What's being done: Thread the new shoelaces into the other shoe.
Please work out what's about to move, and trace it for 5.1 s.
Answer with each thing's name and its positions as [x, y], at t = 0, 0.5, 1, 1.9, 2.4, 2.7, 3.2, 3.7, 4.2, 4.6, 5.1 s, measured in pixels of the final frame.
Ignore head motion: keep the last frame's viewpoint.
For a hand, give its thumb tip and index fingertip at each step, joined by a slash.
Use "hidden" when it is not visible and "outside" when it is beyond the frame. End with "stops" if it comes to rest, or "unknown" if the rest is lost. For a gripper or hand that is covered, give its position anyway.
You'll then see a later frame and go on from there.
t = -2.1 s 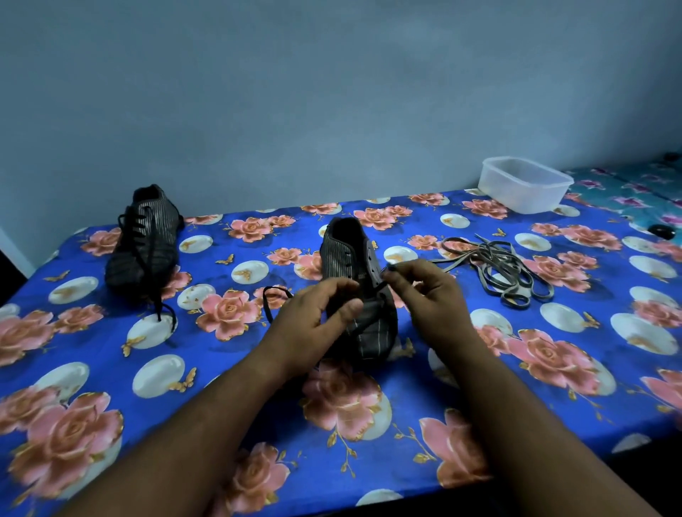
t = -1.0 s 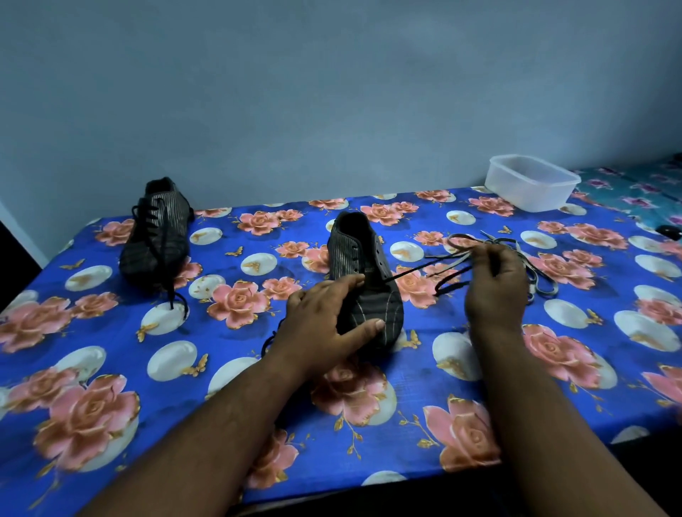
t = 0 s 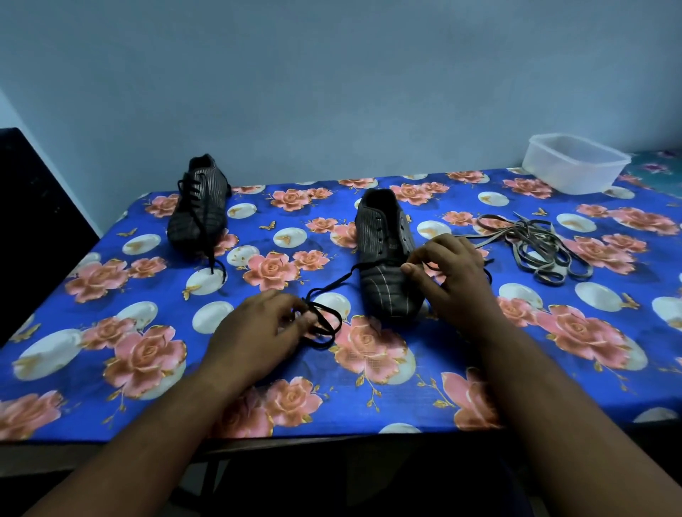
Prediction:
black shoelace: [318, 309] [321, 308] [303, 300] [329, 324] [324, 328] [327, 324] [332, 317] [345, 345] stops
black striped shoe: [386, 257] [386, 256] [387, 255] [386, 259] [387, 258] [387, 259] [388, 257] [385, 257] [377, 253] [372, 250] [368, 241]
left hand: [310, 312]/[304, 311] [317, 304]/[305, 303] [292, 286]/[280, 277] [301, 294]/[294, 289] [304, 324]/[304, 304] [286, 302]/[289, 305] [318, 252]/[318, 254] [364, 257]/[367, 255] [356, 261]/[356, 260] [358, 245]/[359, 244] [351, 243]/[348, 247]
right hand: [407, 263]/[412, 266] [404, 266]/[403, 256] [408, 268]/[406, 270] [402, 271]/[414, 298] [401, 267]/[408, 292] [401, 267]/[408, 284] [403, 261]/[408, 267] [406, 255]/[401, 255] [381, 265]/[382, 257] [366, 256]/[371, 227] [371, 233]/[370, 222]

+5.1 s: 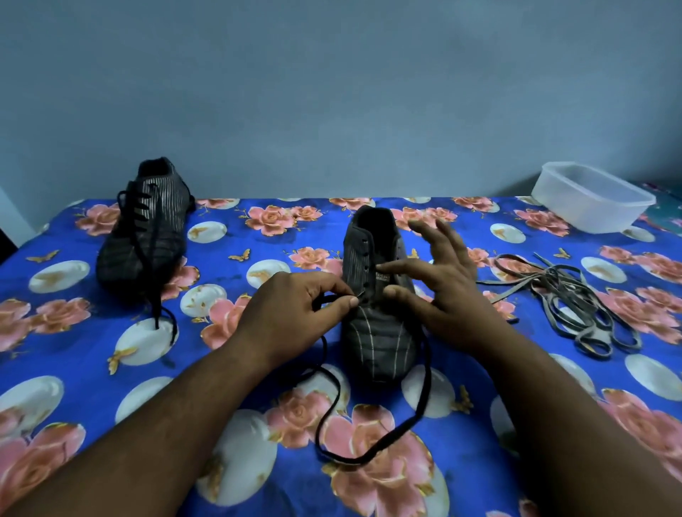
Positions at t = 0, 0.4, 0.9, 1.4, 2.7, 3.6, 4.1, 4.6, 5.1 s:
black shoelace: [346, 459] [348, 461] [348, 461] [349, 457] [405, 302] [394, 290] [423, 282] [385, 325] [386, 323]
left hand: [355, 299]/[349, 302] [356, 301]/[349, 309] [362, 302]/[347, 311] [367, 304]/[347, 309] [383, 362]/[360, 347] [376, 354]/[379, 333] [380, 357]/[375, 334] [375, 329]/[350, 311] [376, 332]/[349, 312]
right hand: [382, 287]/[378, 268] [384, 296]/[376, 296] [375, 304]/[365, 300] [371, 300]/[369, 297] [436, 259]/[436, 263] [421, 281]/[428, 284] [478, 270]/[479, 276] [388, 294]/[379, 280] [377, 297]/[371, 292]

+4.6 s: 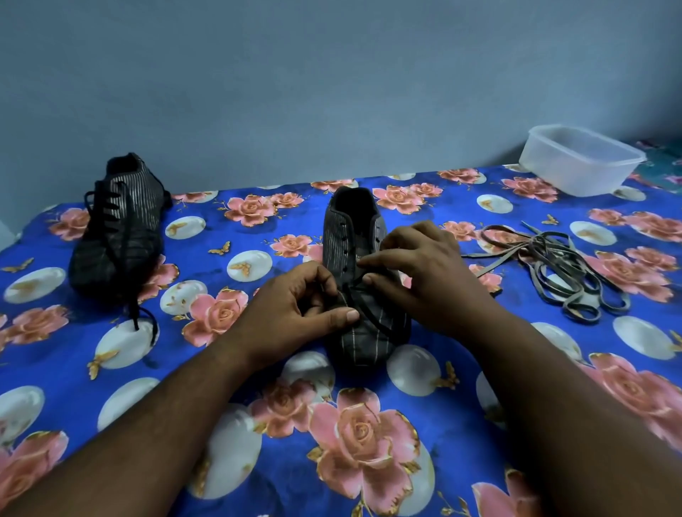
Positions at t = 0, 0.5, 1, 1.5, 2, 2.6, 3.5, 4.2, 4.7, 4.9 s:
black shoelace: [368, 307] [368, 305] [383, 252] [380, 255] [400, 250] [370, 286] [367, 281] stops
left hand: [355, 312]/[331, 295] [356, 315]/[330, 297] [357, 316]/[328, 300] [357, 315]/[334, 291] [357, 315]/[337, 292] [354, 280]/[357, 279] [353, 278]/[354, 268] [354, 280]/[350, 269] [344, 276]/[342, 272] [347, 281]/[356, 279]
right hand: [368, 275]/[359, 262] [358, 279]/[352, 274] [415, 217]/[414, 216] [389, 263]/[393, 262] [424, 225]/[425, 224] [377, 286]/[381, 281] stops

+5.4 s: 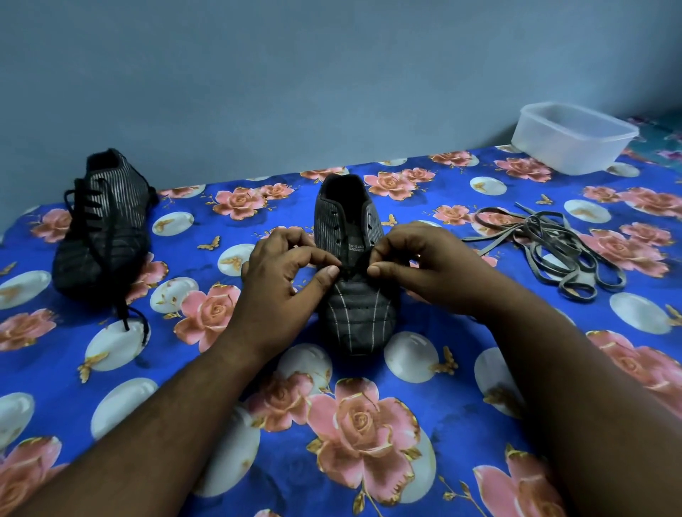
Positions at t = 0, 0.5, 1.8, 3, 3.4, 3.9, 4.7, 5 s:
black shoelace: [357, 269] [370, 264] [381, 244] [409, 245] [456, 32] outside [378, 301] [380, 273]
left hand: [334, 267]/[340, 262] [335, 271]/[344, 267] [340, 263]/[343, 273] outside unknown
right hand: [370, 270]/[377, 272] [373, 254]/[368, 241] [396, 223]/[378, 200] outside unknown

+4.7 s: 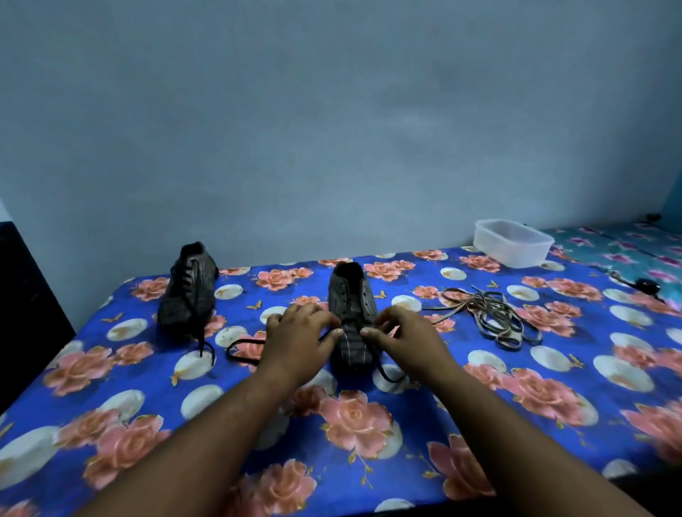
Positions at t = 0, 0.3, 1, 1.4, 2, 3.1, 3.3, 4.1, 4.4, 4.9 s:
black shoelace: [368, 337] [370, 322] [369, 318] [368, 319] [340, 310] [358, 320] [357, 320] [367, 316] [371, 318] [372, 294]
left hand: [342, 327]/[337, 323] [355, 321]/[354, 310] [347, 314]/[341, 320] [343, 319]/[346, 315] [320, 293]/[323, 303] [342, 319]/[343, 309] [342, 317]/[340, 319] [320, 312]/[310, 322] [319, 316]/[310, 325] [323, 227]/[318, 234]
right hand: [362, 331]/[376, 328] [380, 321]/[386, 329] [373, 324]/[377, 316] [369, 326]/[372, 313] [364, 329]/[369, 314] [364, 329]/[370, 313] [364, 329]/[370, 314] [390, 310]/[389, 320] [396, 311]/[396, 324] [385, 238]/[383, 239]

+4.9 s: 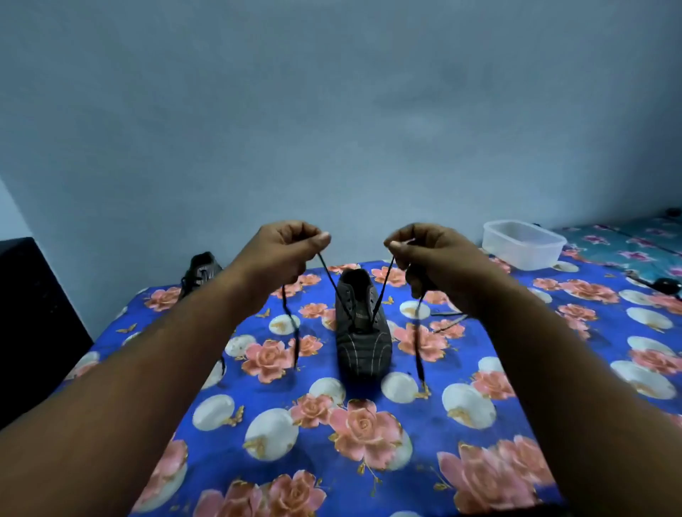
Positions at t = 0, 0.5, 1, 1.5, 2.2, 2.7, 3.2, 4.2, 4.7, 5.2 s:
black shoelace: [377, 304] [371, 226] [378, 210] [378, 224] [359, 331] [362, 324] [357, 327] [373, 325] [382, 317] [384, 316]
left hand: [327, 238]/[322, 245] [336, 68]/[351, 96] [332, 17]/[334, 33] [329, 46]/[344, 75] [346, 336]/[335, 330] [340, 323]/[339, 327] [348, 320]/[349, 318] [355, 331]/[353, 324] [358, 331]/[356, 327] [351, 328]/[349, 332]
right hand: [389, 247]/[387, 248] [379, 49]/[360, 56] outside/[373, 2] [392, 20]/[379, 38] [366, 327]/[377, 320] [382, 321]/[381, 306] [365, 329]/[364, 330] [379, 324]/[381, 325] [393, 303]/[392, 305] [398, 304]/[399, 307]

